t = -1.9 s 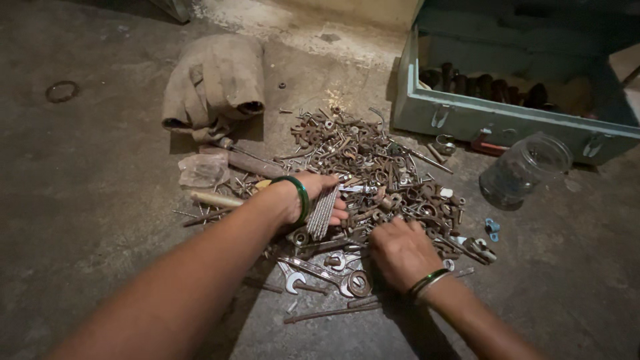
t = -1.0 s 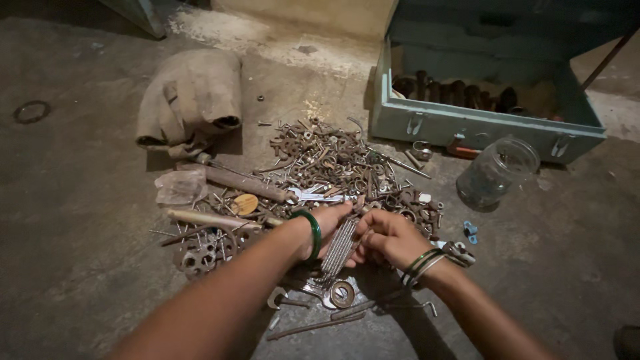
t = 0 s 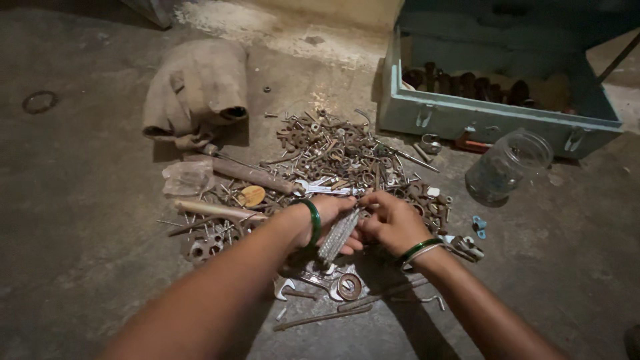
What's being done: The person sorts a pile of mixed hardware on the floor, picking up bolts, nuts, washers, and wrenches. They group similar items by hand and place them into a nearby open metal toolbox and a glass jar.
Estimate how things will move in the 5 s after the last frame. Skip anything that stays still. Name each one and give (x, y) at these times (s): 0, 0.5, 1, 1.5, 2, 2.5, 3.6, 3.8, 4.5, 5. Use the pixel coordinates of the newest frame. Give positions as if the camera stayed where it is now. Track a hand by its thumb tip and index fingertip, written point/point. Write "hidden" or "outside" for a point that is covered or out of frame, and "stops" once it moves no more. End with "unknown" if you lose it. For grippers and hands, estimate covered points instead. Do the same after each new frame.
bundle of long steel nails: (339, 236) (292, 216) (293, 222) (295, 227) (320, 232) (343, 228) (325, 214) (328, 223) (405, 188) (461, 154)
left hand: (352, 198)/(359, 224) (312, 186)/(315, 196) (312, 189)/(315, 199) (314, 196)/(317, 205) (331, 195)/(336, 213) (353, 202)/(360, 206) (338, 185)/(342, 191) (348, 192)/(344, 198) (417, 211)/(419, 201) (464, 168)/(457, 142)
right hand: (363, 224)/(361, 207) (329, 249)/(325, 244) (320, 248)/(325, 249) (320, 256)/(325, 248) (345, 228)/(351, 225) (392, 218)/(381, 208) (360, 266)/(356, 243) (369, 261)/(366, 245) (419, 181)/(407, 170) (453, 140)/(442, 131)

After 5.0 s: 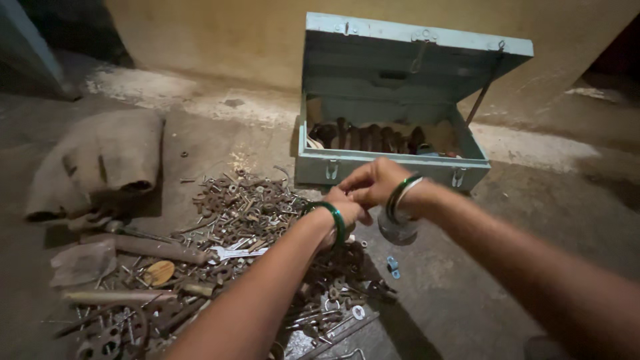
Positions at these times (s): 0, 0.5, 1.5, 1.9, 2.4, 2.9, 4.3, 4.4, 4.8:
bundle of long steel nails: (362, 208) (406, 172) (433, 184) (441, 187) (418, 197) hidden hidden hidden hidden
left hand: (369, 220)/(363, 195) (414, 188)/(397, 160) (427, 205)/(417, 190) (405, 219)/(406, 215) (388, 213)/(395, 208) (375, 218)/(389, 209) (365, 237)/(390, 206) stops
right hand: (350, 199)/(342, 190) (405, 176)/(407, 172) (456, 168)/(459, 167) (462, 171)/(465, 170) (433, 176)/(434, 171) (396, 196)/(397, 192) (394, 196)/(393, 191) (397, 199)/(397, 193) (400, 204)/(399, 190)

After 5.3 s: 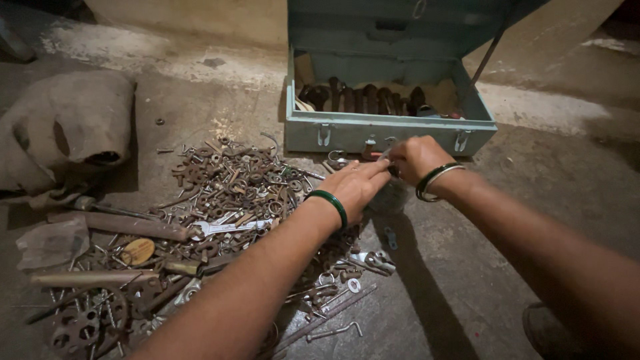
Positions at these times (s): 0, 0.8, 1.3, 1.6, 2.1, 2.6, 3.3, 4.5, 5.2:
large silver open-ended wrench: (232, 227) (232, 227) (232, 227) (232, 227) (232, 227) (232, 227) (210, 227) (268, 195) (295, 199)
left hand: (357, 204)/(387, 175) (359, 207)/(386, 176) (321, 199)/(342, 173) (279, 226)/(290, 186) (204, 222)/(228, 190) (176, 239)/(190, 204) (170, 247)/(188, 229) (216, 216)/(219, 215) (228, 209)/(231, 211)
right hand: (395, 162)/(392, 156) (396, 167)/(391, 158) (359, 163)/(349, 160) (327, 210)/(297, 181) (283, 248)/(250, 208) (250, 240)/(225, 221) (226, 233)/(222, 226) (262, 196)/(268, 191) (293, 177)/(299, 186)

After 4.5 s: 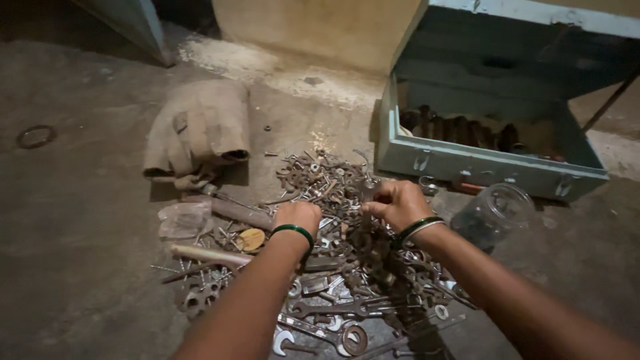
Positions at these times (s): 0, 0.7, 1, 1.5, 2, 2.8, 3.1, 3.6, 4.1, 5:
large silver open-ended wrench: (367, 208) (389, 216) (395, 248) (387, 251) (387, 254) (388, 255) (388, 255) (388, 254) (385, 251) (392, 248)
small silver open-ended wrench: hidden hidden hidden hidden hidden hidden hidden (337, 212) (352, 214) (398, 224)
left hand: (309, 220)/(310, 219) (321, 215)/(321, 217) (320, 214)/(322, 217) (312, 211)/(314, 214) (313, 214)/(315, 211) (314, 220)/(315, 219) (320, 218)/(321, 217) (316, 222)/(316, 219) (348, 230)/(352, 227) (399, 251)/(399, 239)
right hand: (364, 208)/(368, 204) (392, 195)/(396, 205) (392, 207)/(390, 221) (387, 222)/(385, 230) (390, 225)/(386, 234) (390, 225)/(386, 234) (389, 225)/(386, 233) (389, 226)/(385, 232) (386, 230)/(390, 233) (398, 223)/(403, 227)

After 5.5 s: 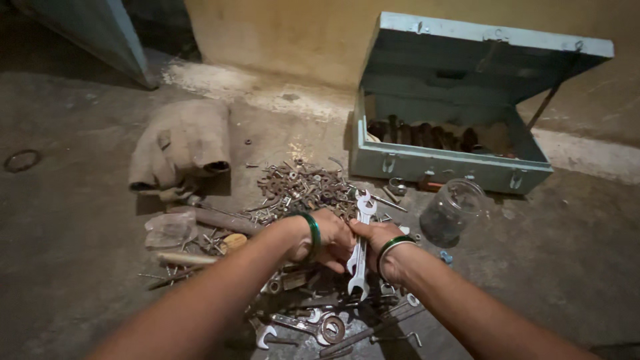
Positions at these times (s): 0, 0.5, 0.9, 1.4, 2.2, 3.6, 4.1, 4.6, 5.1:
large silver open-ended wrench: (361, 250) (361, 261) (358, 266) (363, 266) (382, 264) (367, 256) (371, 268) stops
small silver open-ended wrench: (360, 236) (356, 249) (353, 253) (357, 254) (381, 253) (362, 248) hidden hidden hidden
rusty ring-ended spanner: hidden hidden hidden hidden (340, 220) hidden (358, 244) stops
long steel open-ended wrench: (297, 324) (297, 324) (297, 324) (297, 324) (297, 324) (297, 324) (297, 324) (297, 324) (273, 313)
left hand: (352, 245)/(353, 245) (280, 301)/(283, 287) (268, 302)/(277, 292) (267, 314)/(275, 297) (322, 219)/(323, 231) (316, 257)/(307, 256) (265, 308)/(264, 298) (255, 312)/(260, 306) (259, 316)/(258, 304)
right hand: (353, 219)/(350, 230) (346, 233)/(344, 247) (342, 237)/(343, 251) (344, 245)/(346, 251) (371, 237)/(365, 247) (362, 225)/(362, 232) (362, 226)/(370, 235) stops

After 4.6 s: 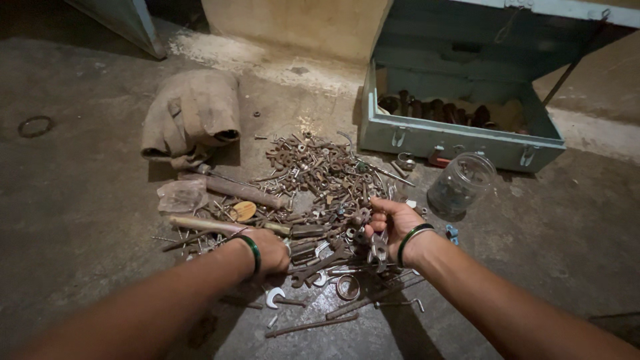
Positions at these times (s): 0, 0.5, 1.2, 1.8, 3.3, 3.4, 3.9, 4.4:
large silver open-ended wrench: (379, 236) (378, 239) (383, 237) (388, 240) (375, 253) (375, 252) (383, 258) (369, 246)
long steel open-ended wrench: (268, 287) (280, 278) (291, 266) (302, 265) (377, 237) (378, 238) (387, 249) (370, 238)
dark rusty open-ended wrench: (319, 266) (319, 266) (319, 266) (330, 257) (376, 261) (377, 261) (387, 271) (379, 268)
left hand: (262, 278)/(267, 273) (266, 282)/(265, 271) (284, 276)/(286, 268) (274, 280)/(293, 255) (363, 206)/(357, 207) (359, 205)/(356, 204) (381, 202)/(369, 215) (380, 209)/(383, 216)
right hand: (372, 197)/(382, 208) (370, 199)/(378, 208) (375, 198)/(386, 209) (380, 202)/(390, 211) (368, 206)/(359, 229) (365, 208)/(362, 230) (356, 228)/(364, 231) (355, 238)/(351, 237)

